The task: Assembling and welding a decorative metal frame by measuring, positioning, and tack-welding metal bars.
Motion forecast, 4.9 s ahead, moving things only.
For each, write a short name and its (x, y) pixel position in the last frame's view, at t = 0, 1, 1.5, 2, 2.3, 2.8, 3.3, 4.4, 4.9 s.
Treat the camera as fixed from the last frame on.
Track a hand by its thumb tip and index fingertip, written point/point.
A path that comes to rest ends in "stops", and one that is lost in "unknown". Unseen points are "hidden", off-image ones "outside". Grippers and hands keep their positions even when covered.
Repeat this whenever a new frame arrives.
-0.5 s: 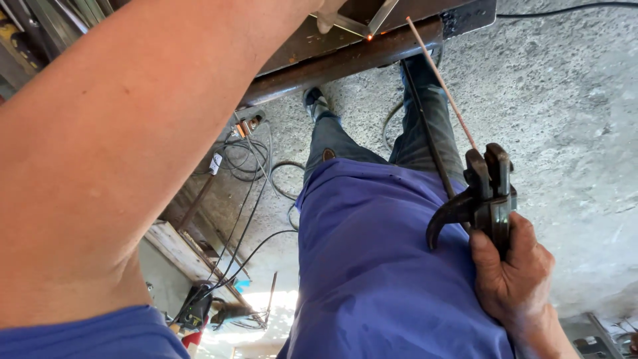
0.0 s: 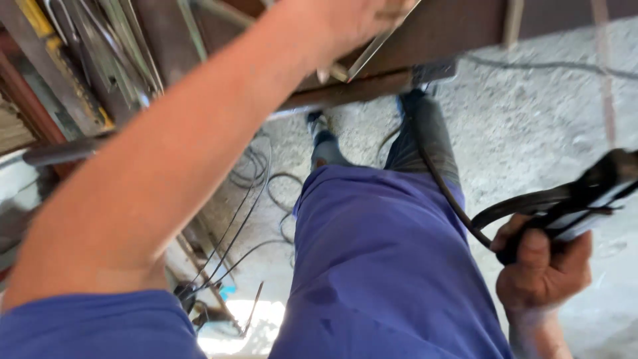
black welding electrode holder with rod: (568, 207) outside outside outside stops
left hand: (313, 88)/(390, 24) (315, 165)/(302, 147) (223, 113)/(219, 117) (217, 74)/(208, 81) (278, 112)/(269, 116) (311, 189)/(303, 187) outside (320, 199)/(308, 194) (311, 177)/(296, 176)
right hand: (540, 231)/(548, 209) outside (562, 42)/(599, 18) (513, 69)/(546, 41) (543, 28)/outside (481, 89)/(495, 63) (440, 179)/(448, 165) (479, 24)/outside unknown

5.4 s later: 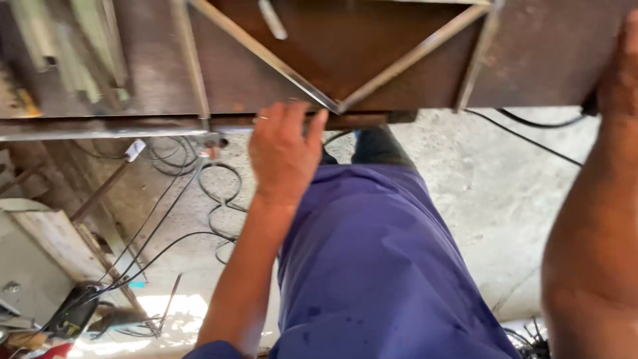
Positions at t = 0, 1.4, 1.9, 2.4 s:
left hand: (326, 115)/(310, 111) (393, 15)/outside unknown

